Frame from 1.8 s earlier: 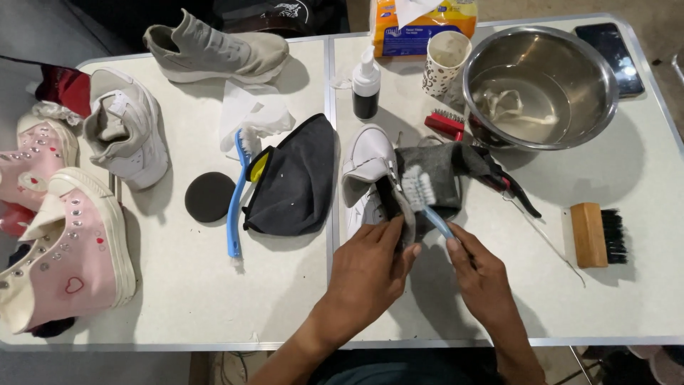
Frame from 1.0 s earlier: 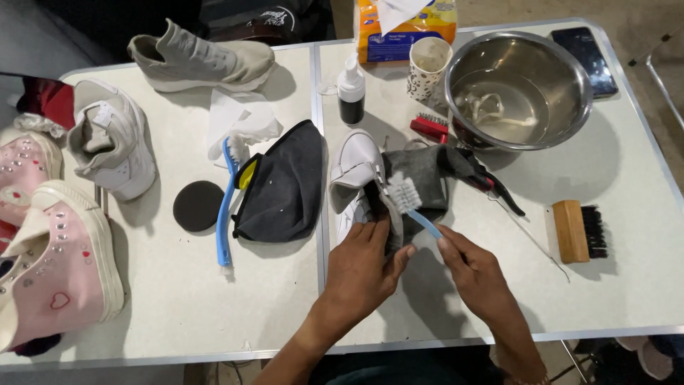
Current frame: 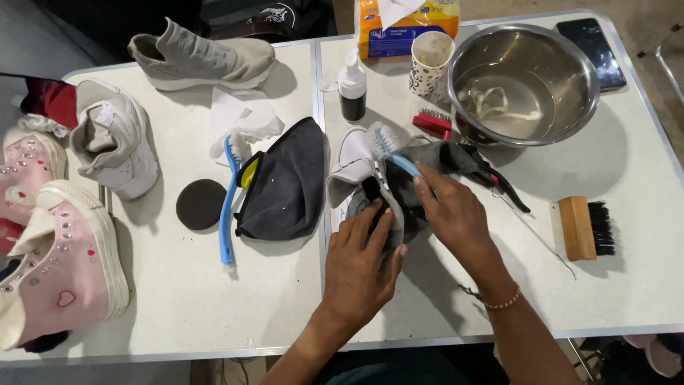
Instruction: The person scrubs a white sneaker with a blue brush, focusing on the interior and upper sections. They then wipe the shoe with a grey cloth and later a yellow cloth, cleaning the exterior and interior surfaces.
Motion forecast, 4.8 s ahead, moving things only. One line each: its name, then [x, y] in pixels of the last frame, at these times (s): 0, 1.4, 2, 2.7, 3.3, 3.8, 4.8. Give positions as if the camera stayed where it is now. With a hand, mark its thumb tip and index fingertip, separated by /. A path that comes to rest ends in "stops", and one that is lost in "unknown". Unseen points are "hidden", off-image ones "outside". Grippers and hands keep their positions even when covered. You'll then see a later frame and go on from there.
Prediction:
white leather sneaker without laces: [361, 184] [358, 187] [356, 183] [356, 183] [356, 183] [365, 215] [363, 219]
light blue round-headed scrub brush: [410, 168] [386, 157] [483, 227] [484, 244] stops
grey and yellow cloth with black trim: [284, 183] [284, 183] [284, 183] [263, 158] [358, 141] [352, 174] [350, 171]
left hand: [403, 246]/[391, 213] [396, 251]/[391, 225] [311, 230]/[305, 206] [236, 133]/[240, 137] [318, 131]/[334, 90] [350, 144]/[338, 120] [360, 151]/[345, 123]
right hand: [417, 180]/[416, 166] [392, 168]/[391, 148] [482, 240]/[484, 218] [466, 240]/[479, 209] [409, 111]/[412, 123] [381, 145]/[375, 124] [369, 137]/[373, 130]

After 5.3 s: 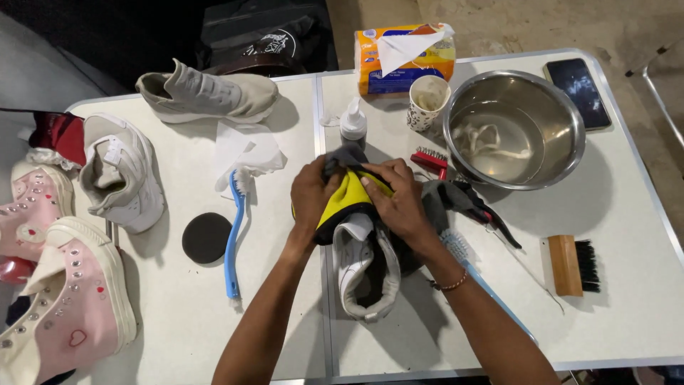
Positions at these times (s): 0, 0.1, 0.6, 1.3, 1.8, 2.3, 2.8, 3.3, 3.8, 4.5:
white leather sneaker without laces: [362, 255] [365, 262] [364, 242] [365, 253] [364, 249] [354, 252] [354, 240] [360, 239] [361, 232] [363, 227]
grey and yellow cloth with black trim: [346, 192] [346, 186] [424, 190] [407, 242] [393, 239] [378, 238] [389, 248] [398, 265] [396, 276] [369, 300]
left hand: [340, 175]/[329, 161] [337, 160]/[342, 157] [338, 178]/[347, 155] [356, 216]/[348, 186] [361, 270]/[351, 216] [334, 271]/[345, 250] [329, 257]/[338, 237] [331, 256]/[340, 235] [337, 249]/[345, 232] [374, 333]/[349, 282]
right hand: [366, 180]/[364, 166] [358, 195]/[366, 153] [426, 180]/[434, 155] [410, 237]/[402, 247] [392, 246]/[382, 245] [381, 242]/[373, 245] [397, 253]/[394, 263] [400, 262]/[397, 279] [402, 270]/[388, 280] [372, 323]/[380, 269]

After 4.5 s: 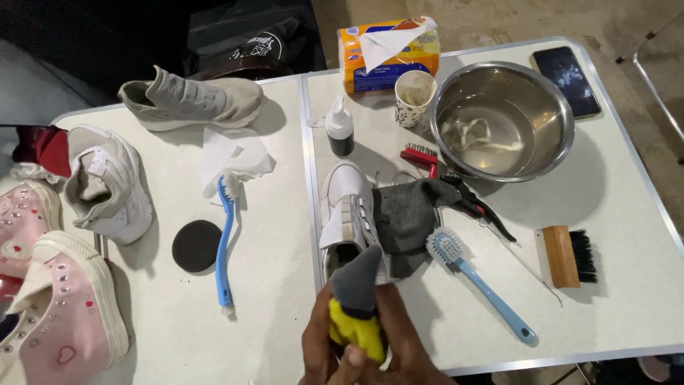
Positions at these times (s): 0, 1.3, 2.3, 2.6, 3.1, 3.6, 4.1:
grey and yellow cloth with black trim: [358, 305] [312, 239] [323, 280] [330, 303] [344, 306] [340, 309] [345, 304]
left hand: [363, 339]/[336, 288] [304, 239]/[300, 220] [317, 276]/[322, 262] [326, 315]/[324, 291] [354, 324]/[332, 295] [360, 335]/[332, 302] [356, 315]/[340, 300]
right hand: [361, 328]/[368, 272] [343, 313]/[353, 297] [347, 315]/[355, 298] [346, 312]/[356, 299] [364, 318]/[366, 299] [358, 314]/[362, 301] [360, 309]/[368, 309]

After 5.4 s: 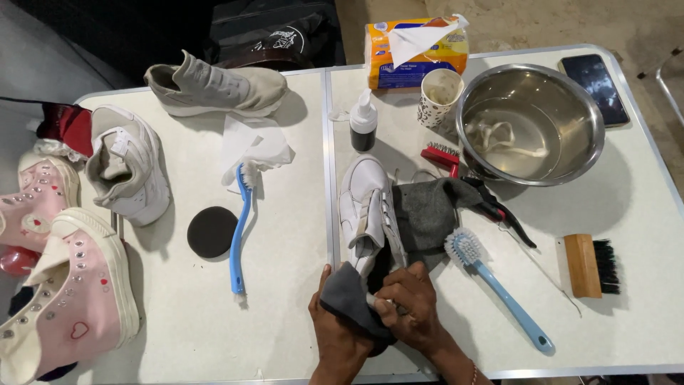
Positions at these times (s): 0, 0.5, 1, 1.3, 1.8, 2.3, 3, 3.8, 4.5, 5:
white leather sneaker without laces: [370, 225] [367, 235] [363, 246] [364, 248] [368, 249] [373, 255] [384, 268] [372, 249] stops
grey and yellow cloth with black trim: [354, 303] [353, 320] [346, 328] [357, 325] [359, 333] [360, 327] [382, 373] [434, 253] [414, 246] [386, 232]
left hand: [375, 311]/[348, 277] [368, 319]/[342, 284] [348, 327]/[336, 291] [375, 324]/[339, 281] [365, 326]/[345, 292] [373, 321]/[349, 285] outside/[384, 312] [374, 268]/[346, 218] [367, 256]/[373, 233] [359, 251]/[357, 224]
right hand: [378, 296]/[380, 302] [377, 301]/[380, 304] [378, 307]/[380, 311] [377, 309]/[379, 314] [381, 311]/[383, 316] [383, 318]/[381, 317] [389, 372]/[380, 341] [409, 272]/[422, 239] [404, 255]/[423, 237] [377, 251]/[383, 232]

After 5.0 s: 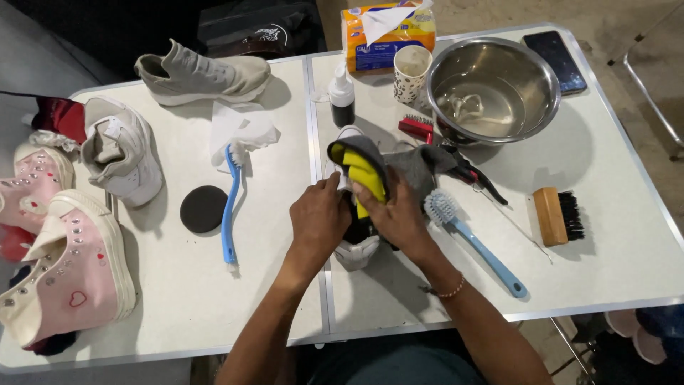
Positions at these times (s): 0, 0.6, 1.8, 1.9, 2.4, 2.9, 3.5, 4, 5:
white leather sneaker without laces: [355, 203] [361, 210] [355, 211] [353, 212] [353, 206] [348, 200] [340, 213] [346, 210] [333, 191]
grey and yellow cloth with black trim: [361, 173] [358, 167] [350, 178] [349, 180] [350, 190] [431, 160] [376, 176] [429, 171] [377, 265]
left hand: [341, 203]/[338, 179] [332, 200]/[334, 183] [335, 207]/[329, 178] [326, 203]/[328, 175] [330, 206]/[319, 170] [317, 194]/[331, 171] [322, 194]/[335, 175] [329, 191]/[341, 177] [355, 164]/[357, 170]
right hand: [354, 189]/[360, 175] [332, 168]/[343, 174] [349, 214]/[364, 191] [355, 212]/[363, 187] [366, 207]/[356, 189] [400, 184]/[410, 162] [369, 198]/[371, 177] [393, 204]/[395, 189] [373, 256]/[377, 240]

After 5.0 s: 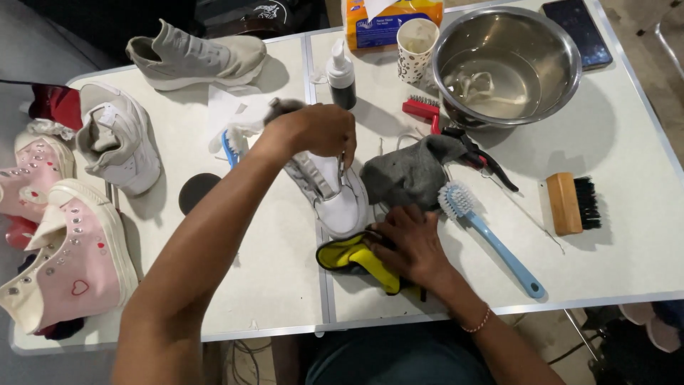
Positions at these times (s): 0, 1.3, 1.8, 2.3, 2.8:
white leather sneaker without laces: [324, 180] [310, 162] stops
dark grey rag: [406, 175] [395, 180] [408, 169] [413, 162] [413, 162]
white shoelace: [407, 139] [410, 92] [423, 86] [451, 73] [358, 200]
left hand: [350, 149]/[352, 156] [379, 215]/[385, 215] [383, 198]/[388, 186] [387, 142]/[395, 127] [350, 168]/[363, 155]
right hand: [369, 246]/[374, 229] [431, 49]/[427, 52] unknown

